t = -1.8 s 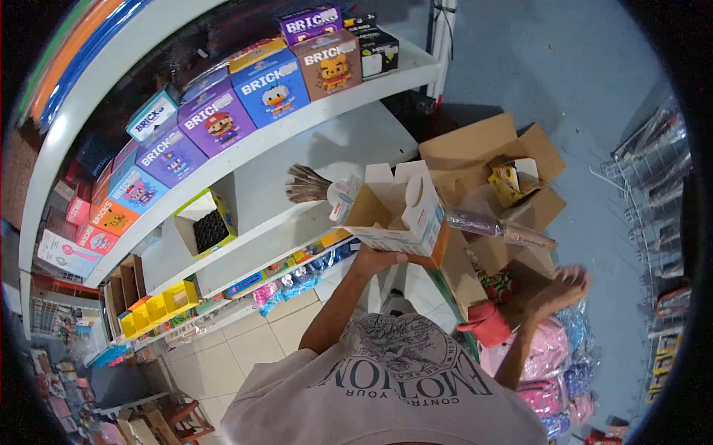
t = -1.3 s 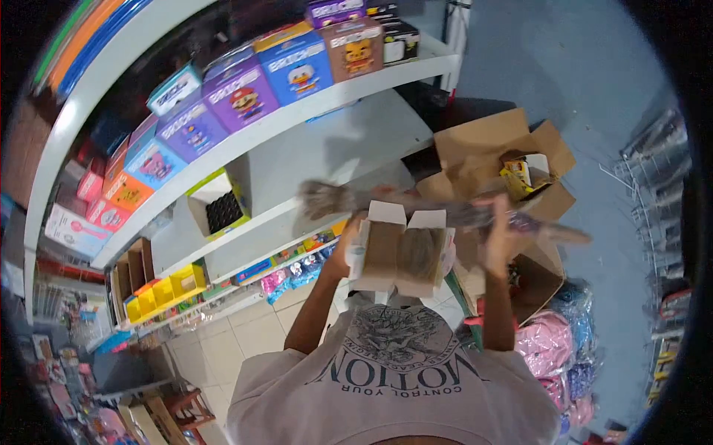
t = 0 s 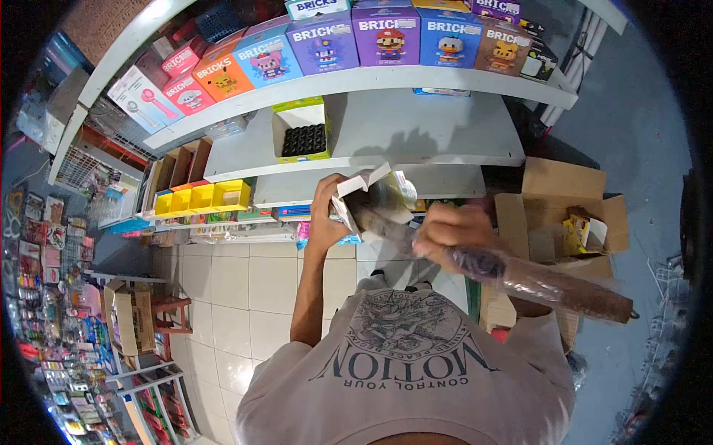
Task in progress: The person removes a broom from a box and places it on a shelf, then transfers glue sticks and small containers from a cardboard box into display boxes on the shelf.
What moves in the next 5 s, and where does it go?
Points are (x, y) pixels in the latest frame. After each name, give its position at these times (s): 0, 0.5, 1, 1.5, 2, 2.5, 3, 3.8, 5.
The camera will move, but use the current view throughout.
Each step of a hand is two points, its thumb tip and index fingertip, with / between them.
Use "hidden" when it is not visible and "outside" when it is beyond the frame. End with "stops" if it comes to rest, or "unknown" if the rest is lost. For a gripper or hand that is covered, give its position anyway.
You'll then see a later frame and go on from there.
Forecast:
plastic-wrapped feather duster: (451, 254) (436, 230) (451, 186) (429, 222) (368, 243) (375, 245) (374, 229) (375, 225) (431, 230)
white and orange display box: (373, 204) (361, 205) (318, 219) (281, 250) (311, 251) (297, 243) (307, 239) (322, 237) (363, 211)
left hand: (364, 212)/(348, 178) (356, 216)/(339, 186) (313, 227)/(289, 210) (288, 257)/(260, 247) (305, 262)/(281, 247) (299, 258)/(271, 243) (306, 252)/(279, 233) (317, 250)/(294, 227) (355, 225)/(337, 195)
right hand: (414, 245)/(426, 244) (393, 221)/(412, 228) (463, 169)/(459, 171) (468, 191)/(467, 199) (326, 253)/(344, 251) (356, 233)/(371, 245) (342, 218)/(356, 228) (344, 222)/(362, 223) (403, 220)/(423, 231)

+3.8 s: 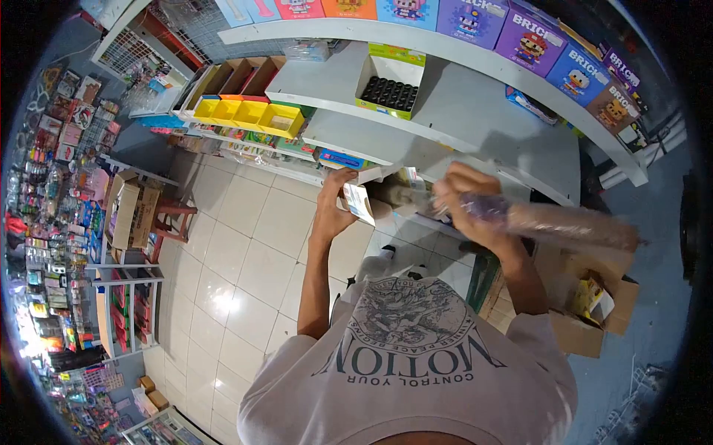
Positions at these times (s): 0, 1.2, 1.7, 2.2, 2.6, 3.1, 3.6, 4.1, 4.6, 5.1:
plastic-wrapped feather duster: (459, 206) (506, 235) (598, 296) (590, 346) (577, 363) (565, 282) (545, 262) (550, 293) (579, 311) (610, 367)
white and orange display box: (379, 195) (430, 186) (477, 170) (512, 127) stops
left hand: (366, 205)/(354, 173) (414, 196)/(411, 159) (465, 196)/(458, 153) (507, 153)/(501, 118) (503, 165)/(502, 128) (565, 260)/(571, 232) (562, 184)/(569, 218) (577, 198)/(584, 232) (647, 289)/(647, 319) (659, 328)/(651, 344)
right hand: (432, 190)/(444, 198) (488, 213)/(496, 231) (642, 346)/(625, 344) (585, 403)/(587, 395) (578, 406)/(576, 399) (581, 332)/(570, 316) (548, 368)/(538, 338) (523, 397)/(521, 376) (503, 368)/(513, 355) (539, 424)/(556, 403)

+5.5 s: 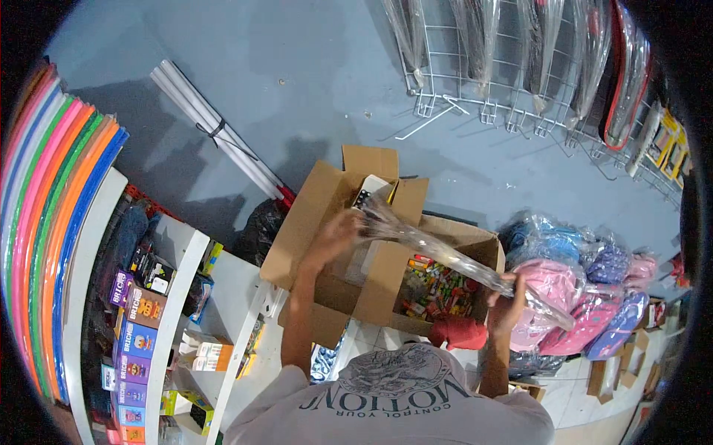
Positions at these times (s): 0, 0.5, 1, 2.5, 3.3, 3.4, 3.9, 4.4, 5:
plastic-wrapped feather duster: (468, 267) (487, 283) (470, 261) outside outside outside outside outside outside
yellow-orange box of black-capped glue sticks: (373, 196) (371, 202) (342, 189) outside outside outside outside outside outside
left hand: (356, 223)/(360, 220) (361, 204)/(357, 211) (313, 202)/(314, 199) outside outside outside outside outside outside
right hand: (525, 278)/(502, 278) (527, 293)/(502, 285) (522, 270)/(504, 266) outside outside outside outside outside outside

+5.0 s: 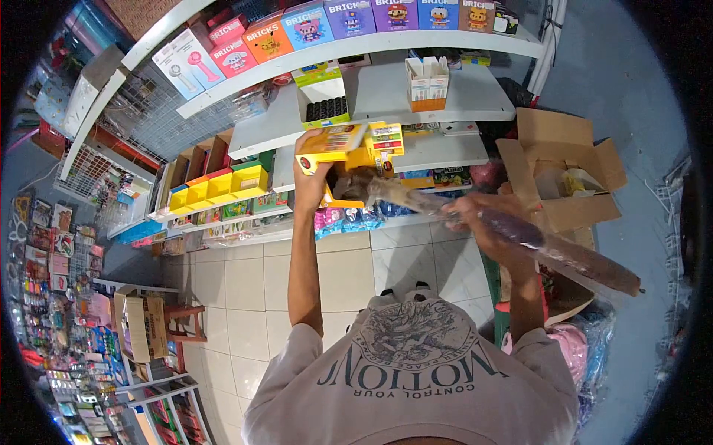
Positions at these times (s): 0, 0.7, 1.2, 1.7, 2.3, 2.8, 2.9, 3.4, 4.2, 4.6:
plastic-wrapped feather duster: (468, 214) (454, 214) (484, 207) (466, 220) (449, 244) (492, 205) (498, 204) (513, 220) (557, 286) (585, 292)
yellow-orange box of black-capped glue sticks: (350, 162) (378, 185) (379, 193) (366, 194) (360, 200) (278, 166) (261, 154) (267, 116) (276, 110) (276, 110)
left hand: (335, 159)/(319, 130) (342, 167)/(363, 166) (332, 176)/(363, 177) (321, 181)/(347, 176) (316, 192)/(331, 180) (270, 194)/(267, 183) (259, 181)/(246, 172) (277, 141)/(267, 126) (402, 182)/(396, 175) (574, 142)/(571, 143)
right hand: (456, 209)/(450, 207) (443, 203)/(435, 206) (489, 199)/(477, 190) (459, 218)/(458, 206) (447, 239)/(442, 238) (529, 206)/(504, 206) (528, 203)/(506, 205) (530, 209)/(512, 215) (563, 271)/(552, 275) (591, 280)/(579, 291)

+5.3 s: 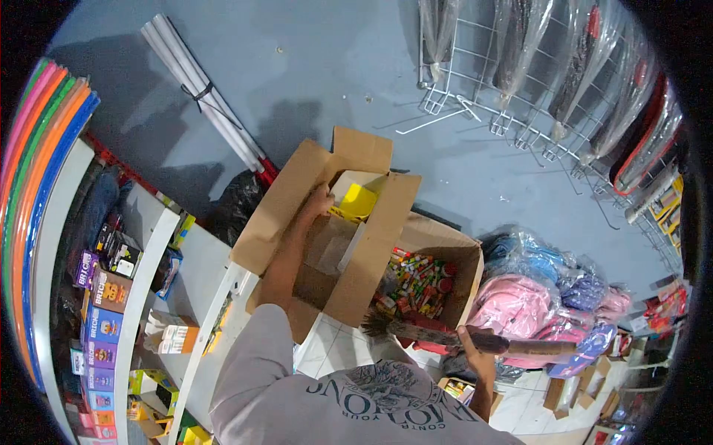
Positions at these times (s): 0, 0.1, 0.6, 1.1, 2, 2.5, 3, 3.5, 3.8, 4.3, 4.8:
plastic-wrapped feather duster: (468, 339) (464, 335) (473, 345) outside outside outside outside outside outside stops
empty yellow STIK display box: (356, 198) (352, 195) (270, 225) (203, 396) (191, 423) (206, 423) (212, 425) (222, 431) (233, 443) (237, 439) (254, 443)
left hand: (335, 196)/(330, 191) (326, 191)/(322, 188) (238, 234)/(233, 221) (203, 404)/(195, 393) (202, 439)/(192, 413) (207, 439)/(198, 408) (231, 435)/(222, 417) (217, 434)/(215, 417) (219, 436)/(221, 420) (223, 436)/(225, 418) (239, 443)/(233, 415)
right hand: (459, 331)/(464, 337) (456, 327)/(461, 333) (488, 335)/(485, 330) outside outside outside outside outside outside/(291, 444) (297, 444)/(295, 437) outside/(304, 441)

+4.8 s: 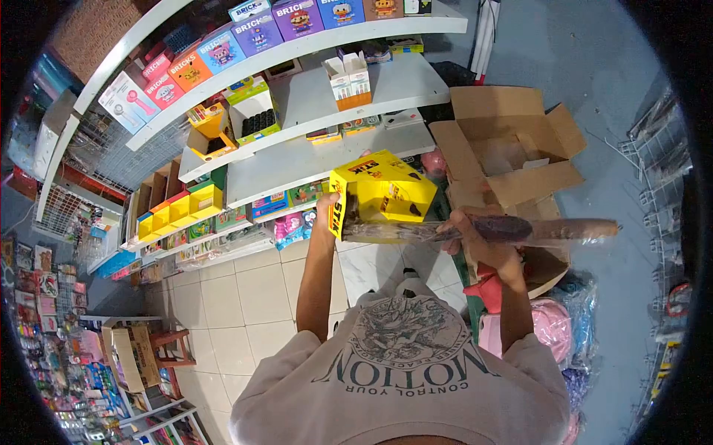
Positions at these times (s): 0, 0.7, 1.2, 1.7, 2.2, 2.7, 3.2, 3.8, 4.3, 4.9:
plastic-wrapped feather duster: (462, 230) (500, 226) (489, 257) (487, 216) (479, 209) (472, 216) (444, 197) (404, 210) (383, 231) (390, 230)
empty yellow STIK display box: (379, 195) (302, 173) (319, 158) (305, 117) (305, 113) (302, 99) stops
left hand: (334, 193)/(350, 171) (271, 193)/(279, 177) (316, 190)/(314, 175) (306, 139)/(301, 132) (299, 140)/(297, 130) (309, 123)/(284, 129) (417, 218)/(420, 194) (377, 234)/(369, 221) (361, 253)/(352, 238) (350, 264)/(340, 257)
right hand: (456, 215)/(445, 227) (488, 230)/(493, 214) (485, 258)/(490, 245) (475, 218)/(472, 213) (467, 205)/(466, 209) (457, 211)/(459, 215) (431, 192)/(429, 190) (494, 172)/(490, 159) (484, 198)/(482, 190) (497, 161)/(493, 150)

